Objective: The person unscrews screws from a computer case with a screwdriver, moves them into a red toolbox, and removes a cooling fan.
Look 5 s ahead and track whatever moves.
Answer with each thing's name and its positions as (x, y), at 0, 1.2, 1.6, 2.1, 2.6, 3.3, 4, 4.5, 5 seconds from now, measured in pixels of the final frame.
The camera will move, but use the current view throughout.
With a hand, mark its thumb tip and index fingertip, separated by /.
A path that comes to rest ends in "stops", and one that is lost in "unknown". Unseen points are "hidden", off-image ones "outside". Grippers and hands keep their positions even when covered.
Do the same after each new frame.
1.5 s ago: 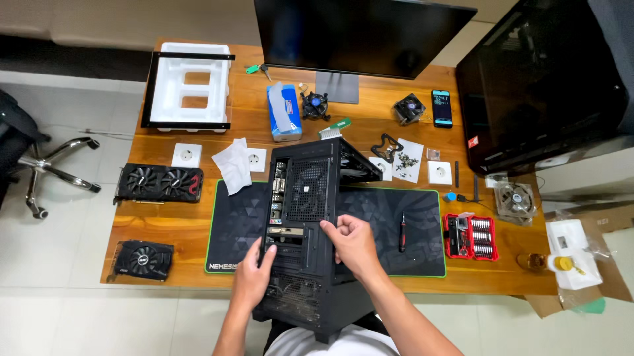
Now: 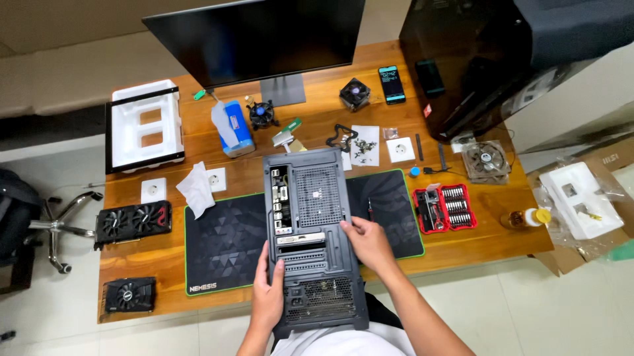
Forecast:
red and black screwdriver: (369, 211) (371, 216) (376, 212) (376, 223) (361, 213) (353, 208) (344, 202) (342, 198) (337, 201)
left hand: (280, 263)/(267, 243) (276, 266)/(269, 250) (276, 266)/(269, 250) (298, 247)/(292, 225) (321, 227)/(327, 215) (320, 228)/(328, 216) (338, 211)/(339, 206) (342, 208)/(350, 200) (346, 209)/(345, 196)
right hand: (344, 224)/(344, 235) (369, 219)/(374, 220) (375, 213)/(379, 213) (375, 230)/(374, 224) (363, 221)/(365, 215) (356, 211)/(359, 208) (346, 206)/(355, 201) (351, 199)/(358, 199) (348, 200)/(350, 205)

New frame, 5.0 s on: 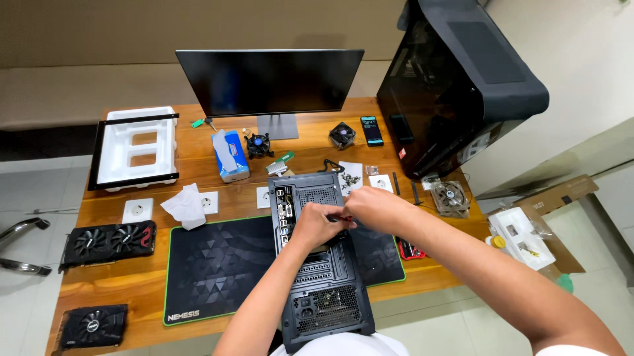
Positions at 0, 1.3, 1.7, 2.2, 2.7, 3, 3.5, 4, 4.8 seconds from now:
right hand: (358, 212)/(361, 216) (351, 218)/(354, 213) (356, 219)/(358, 219) (349, 223)/(352, 212) (357, 217)/(361, 218) (360, 219)/(358, 224) (356, 218)/(359, 218) (354, 217)/(352, 220) (351, 214)/(349, 209)

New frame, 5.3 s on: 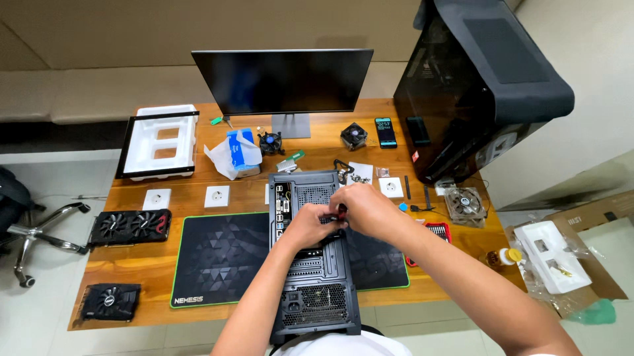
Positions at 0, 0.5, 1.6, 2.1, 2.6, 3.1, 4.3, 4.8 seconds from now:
red and black screwdriver: (340, 211) (340, 212) (316, 214) (311, 215) (314, 217) (304, 212) (293, 214) (294, 214)
left hand: (345, 226)/(346, 219) (343, 225)/(346, 217) (328, 227)/(327, 215) (324, 226)/(323, 215) (322, 223)/(323, 214) (313, 218)/(313, 210) (303, 220)/(301, 214) (304, 221)/(301, 214)
right hand: (345, 214)/(339, 213) (345, 216)/(340, 215) (339, 237)/(338, 225) (338, 229)/(337, 226) (370, 249)/(371, 244) (397, 268)/(398, 266) (409, 253)/(410, 251) (429, 250)/(430, 248)

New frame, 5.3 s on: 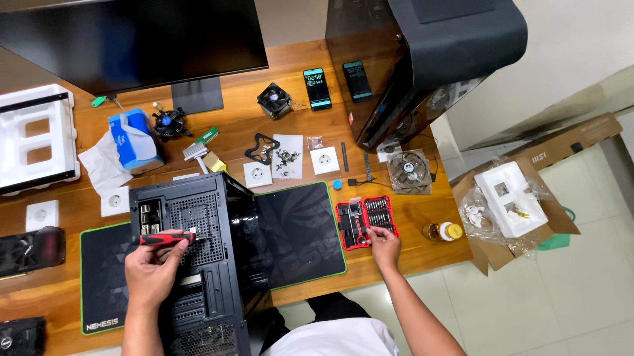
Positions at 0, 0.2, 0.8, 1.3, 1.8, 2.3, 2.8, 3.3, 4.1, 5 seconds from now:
black computer case with exposed rear panel: (196, 267) (195, 266) (196, 267) (197, 269) (196, 276) (190, 284) stops
red and black screwdriver: (168, 238) (168, 238) (167, 238) (168, 238) (170, 236) (179, 238) (185, 218) (212, 181) (210, 179) (201, 179)
left hand: (184, 244)/(180, 234) (184, 244)/(180, 234) (182, 244)/(179, 235) (182, 245)/(179, 236) (188, 242)/(183, 231) (193, 241)/(190, 234) (201, 225)/(198, 215) (199, 192)/(206, 179) (200, 190)/(207, 181) (205, 189)/(208, 182)
right hand: (368, 231)/(369, 229) (370, 232)/(372, 230) (357, 217)/(361, 214) (365, 226)/(364, 220) (329, 240)/(328, 237) (197, 260)/(192, 237) (182, 231)/(174, 218) (200, 185)/(203, 170) (195, 187)/(198, 175) (182, 192)/(188, 182)

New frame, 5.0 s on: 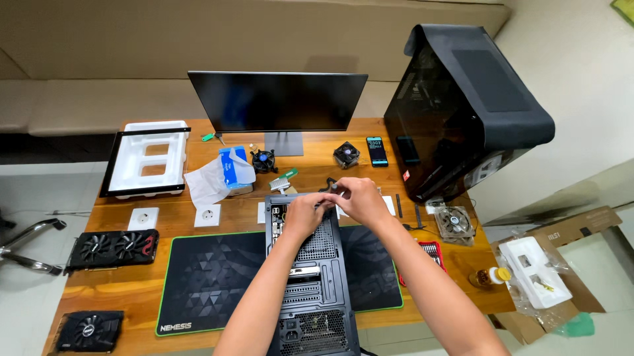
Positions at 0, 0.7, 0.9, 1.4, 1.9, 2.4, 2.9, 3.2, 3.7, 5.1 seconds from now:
red and black screwdriver: (336, 193) (327, 197) (325, 197) stops
right hand: (329, 198)/(334, 191) (333, 202)/(330, 198) (330, 207)/(332, 194) (333, 204)/(333, 199) (338, 198)/(343, 203) (333, 207)/(335, 199) (340, 200)/(342, 198) (334, 207)/(336, 196) stops

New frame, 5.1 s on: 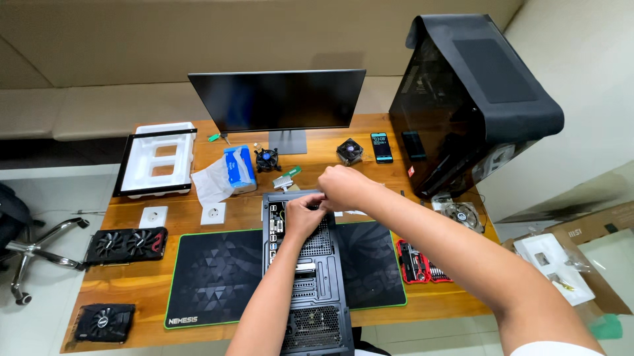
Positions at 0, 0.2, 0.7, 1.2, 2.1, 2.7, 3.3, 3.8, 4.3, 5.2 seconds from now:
red and black screwdriver: (322, 199) (320, 200) (320, 200) (317, 202) (319, 200) (319, 200) (320, 201) (317, 198) (315, 197) (302, 187)
left hand: (332, 203)/(328, 197) (332, 205)/(329, 196) (331, 205)/(329, 200) (328, 204)/(329, 200) (328, 203)/(329, 198) (331, 205)/(329, 200) (330, 206)/(330, 198) (333, 203)/(323, 201) (331, 200)/(318, 200) (317, 194)/(314, 190)
right hand: (331, 203)/(331, 196) (330, 201)/(330, 195) (327, 204)/(327, 197) (324, 204)/(325, 197) (329, 201)/(328, 194) (324, 197)/(326, 195) (326, 198)/(327, 194) (338, 205)/(336, 203) (331, 205)/(334, 208) (358, 230)/(353, 226)

